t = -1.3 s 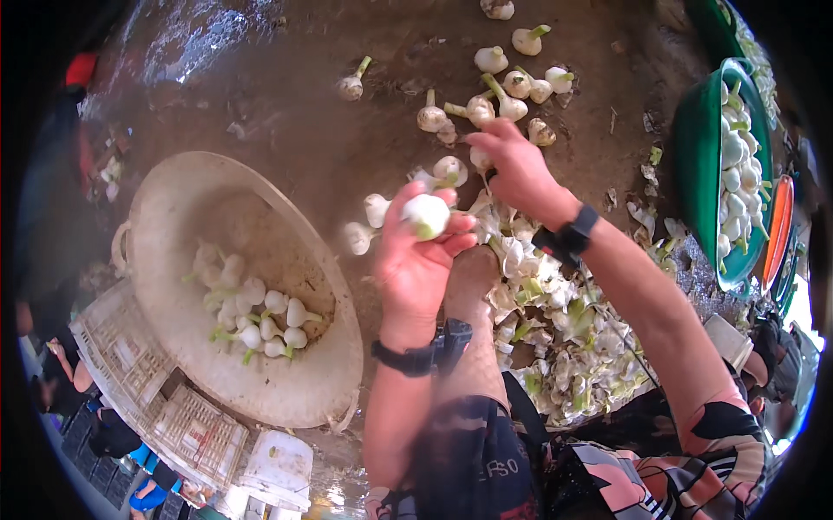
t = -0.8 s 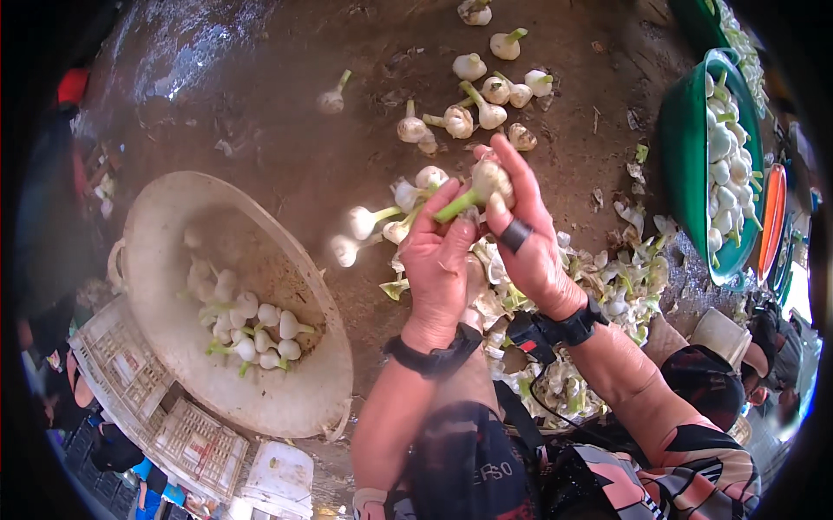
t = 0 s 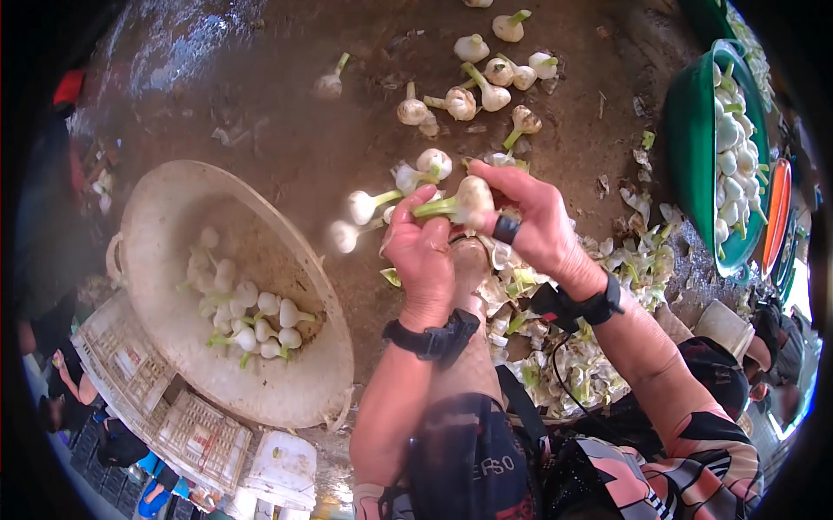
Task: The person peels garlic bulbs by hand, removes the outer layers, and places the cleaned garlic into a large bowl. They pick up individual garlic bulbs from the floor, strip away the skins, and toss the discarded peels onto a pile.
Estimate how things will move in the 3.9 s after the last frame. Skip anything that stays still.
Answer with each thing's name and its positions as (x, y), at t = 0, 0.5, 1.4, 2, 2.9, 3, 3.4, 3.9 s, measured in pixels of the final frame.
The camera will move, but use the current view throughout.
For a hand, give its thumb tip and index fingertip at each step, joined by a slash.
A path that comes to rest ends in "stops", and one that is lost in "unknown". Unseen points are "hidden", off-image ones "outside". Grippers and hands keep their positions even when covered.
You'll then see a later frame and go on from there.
garlic bulb with green stalk: (470, 201) (469, 210) (492, 202) (492, 211) (505, 218) (499, 221) (518, 211) hidden
left hand: (438, 214)/(430, 184) (452, 212)/(455, 192) (478, 201)/(483, 197) (473, 214)/(482, 207) (510, 238)/(498, 249) (509, 241)/(497, 250) (484, 223)/(487, 238) (419, 277)/(413, 264)
right hand: (472, 213)/(470, 164) (471, 235)/(468, 171) (570, 143)/(539, 144) (516, 177)/(493, 177) (492, 198)/(486, 201) (492, 197)/(488, 202) (534, 157)/(497, 174) (412, 229)/(396, 205)

